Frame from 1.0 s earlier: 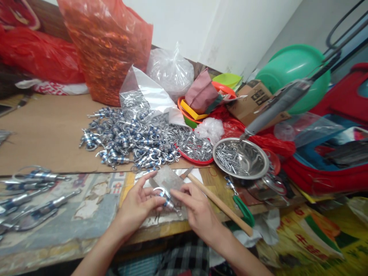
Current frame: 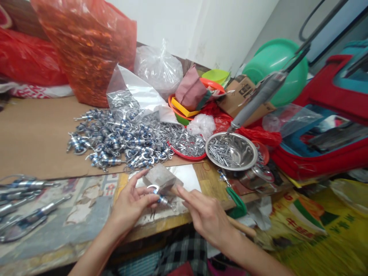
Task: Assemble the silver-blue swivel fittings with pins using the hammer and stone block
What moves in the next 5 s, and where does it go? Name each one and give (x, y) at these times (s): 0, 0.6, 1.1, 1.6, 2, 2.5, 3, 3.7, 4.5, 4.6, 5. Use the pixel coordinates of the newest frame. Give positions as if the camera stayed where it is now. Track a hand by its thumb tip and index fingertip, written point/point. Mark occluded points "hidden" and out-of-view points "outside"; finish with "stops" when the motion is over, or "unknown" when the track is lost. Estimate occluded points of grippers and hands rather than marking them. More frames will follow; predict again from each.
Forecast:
wooden-handled hammer: (185, 196) (210, 194) stops
left hand: (162, 193)/(148, 171) (159, 192)/(161, 192) (161, 193)/(162, 181) (160, 194)/(157, 173) (162, 196)/(161, 179) (162, 196)/(163, 197) (162, 196)/(165, 199) (160, 191)/(149, 171) stops
right hand: (191, 200)/(179, 182) (184, 149)/(181, 147) (183, 156)/(178, 158) (179, 163)/(177, 162) (171, 190)/(171, 188) (172, 207)/(168, 200) (176, 203)/(165, 204) (186, 150)/(184, 149) (175, 161)/(173, 164) (166, 177)/(166, 182) (163, 185)/(161, 190)

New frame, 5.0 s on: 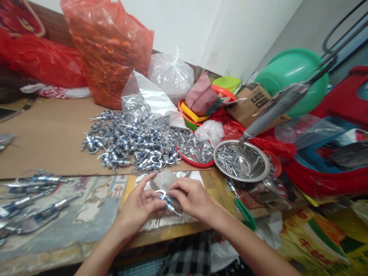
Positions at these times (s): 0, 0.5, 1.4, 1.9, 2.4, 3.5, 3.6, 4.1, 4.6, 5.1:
wooden-handled hammer: (216, 204) (216, 204) (208, 189) (193, 206) (200, 192) (225, 212) stops
silver-blue swivel fitting: (168, 202) (163, 196) (169, 203) (168, 203) (170, 204) (167, 195) (167, 196) (173, 199) (173, 199) (169, 201)
left hand: (168, 199)/(157, 174) (168, 199)/(159, 174) (167, 200)/(158, 175) (168, 199)/(153, 172) (167, 201)/(167, 201) (168, 200)/(169, 186) (168, 200)/(170, 190) (170, 198)/(171, 203) (169, 198)/(172, 202) (172, 201)/(162, 181)
right hand: (171, 191)/(169, 196) (168, 207)/(170, 209) (206, 194)/(203, 183) (203, 212)/(188, 195) (198, 183)/(196, 182) (172, 194)/(170, 195) (171, 196)/(169, 198) (182, 214)/(172, 209) (184, 212)/(172, 208) (190, 166)/(185, 164)

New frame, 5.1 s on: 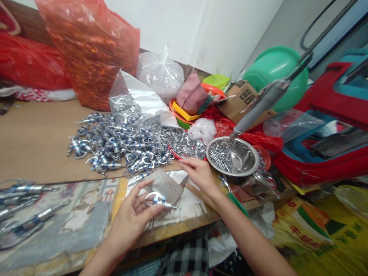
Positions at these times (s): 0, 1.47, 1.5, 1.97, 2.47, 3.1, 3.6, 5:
wooden-handled hammer: (201, 196) (201, 196) (201, 196) (201, 196) (201, 183) (192, 188) (184, 178) (218, 202)
left hand: (163, 202)/(153, 182) (158, 203)/(147, 189) (158, 203)/(147, 189) (159, 202)/(148, 189) (159, 203)/(148, 189) (147, 201)/(135, 187) (74, 172)/(81, 167) (158, 195)/(164, 185)
right hand: (182, 166)/(178, 163) (163, 204)/(157, 207) (162, 205)/(158, 207) (183, 199)/(175, 192) (205, 196)/(199, 179) (197, 197)/(191, 181) (188, 174)/(183, 169) (181, 172)/(172, 171)

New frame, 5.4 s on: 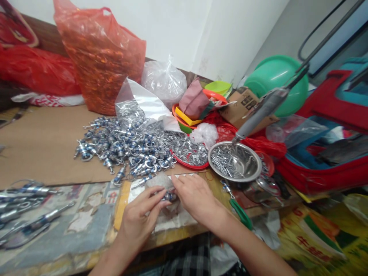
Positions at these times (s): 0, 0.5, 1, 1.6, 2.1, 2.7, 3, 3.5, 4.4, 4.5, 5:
wooden-handled hammer: (224, 209) (224, 209) (224, 209) (224, 209) (224, 209) (224, 209) (224, 209) (224, 209) (224, 209) (216, 205) (195, 190)
silver-blue swivel fitting: (169, 197) (168, 199) (165, 197) (162, 199) (162, 203) (162, 206) stops
left hand: (164, 201)/(167, 192) (164, 202)/(171, 197) (161, 199)/(163, 192) (157, 197)/(158, 194) (159, 203)/(160, 203) (159, 204)/(150, 182) (165, 209)/(155, 182) stops
right hand: (178, 188)/(173, 183) (173, 196)/(164, 194) (169, 192)/(168, 186) (170, 209)/(166, 201) (175, 209)/(160, 207) (182, 179)/(177, 179) (178, 181)/(174, 181) (169, 197)/(165, 200) (186, 209)/(173, 202) (201, 196)/(196, 187) (204, 205)/(196, 188)

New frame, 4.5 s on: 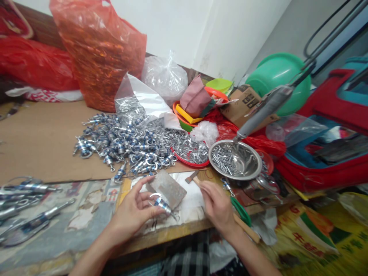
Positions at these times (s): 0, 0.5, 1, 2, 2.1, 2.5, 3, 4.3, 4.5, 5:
wooden-handled hammer: (217, 202) (198, 188) (193, 202) (215, 205) stops
silver-blue swivel fitting: (163, 205) (162, 205) (162, 205) (170, 185) (169, 187) (172, 209) (176, 238) (169, 222) (170, 220) (161, 206)
left hand: (166, 208)/(153, 179) (166, 206)/(153, 178) (165, 206)/(155, 180) (170, 176)/(168, 179) (170, 179)/(168, 179) (168, 208)/(168, 190) (171, 235)/(182, 228) (168, 210)/(169, 214) (169, 209)/(171, 212) (163, 205)/(152, 186)
right hand: (202, 194)/(196, 185) (206, 202)/(198, 185) (203, 209)/(192, 193) (190, 149)/(189, 148) (187, 155)/(186, 152) (182, 205)/(176, 203) (188, 236)/(182, 237) (188, 227)/(170, 222) (188, 226)/(170, 222) (171, 210)/(165, 208)

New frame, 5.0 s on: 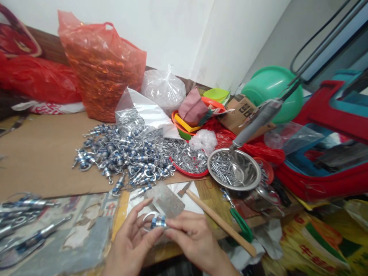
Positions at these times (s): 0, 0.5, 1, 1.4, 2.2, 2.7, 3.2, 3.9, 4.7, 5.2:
wooden-handled hammer: (216, 219) (216, 219) (216, 219) (216, 219) (200, 206) (192, 217) (218, 222) stops
silver-blue swivel fitting: (159, 222) (160, 221) (159, 216) (157, 214) (160, 216) (159, 217) (160, 216) (164, 213) (165, 224) (170, 230)
left hand: (161, 222)/(151, 200) (162, 217)/(152, 195) (160, 215)/(149, 193) (160, 215)/(149, 194) (159, 217)/(149, 194) (160, 216)/(155, 198) (156, 206)/(156, 213) (159, 214)/(159, 207) (161, 224)/(167, 219) (166, 229)/(171, 226)
right hand: (169, 227)/(163, 225) (194, 166)/(188, 164) (169, 206)/(162, 210) (166, 217)/(155, 215) (204, 215)/(196, 200) (199, 222)/(188, 205) (193, 169)/(189, 167) (177, 183)/(174, 183) (172, 224)/(171, 213) (178, 228)/(177, 223)

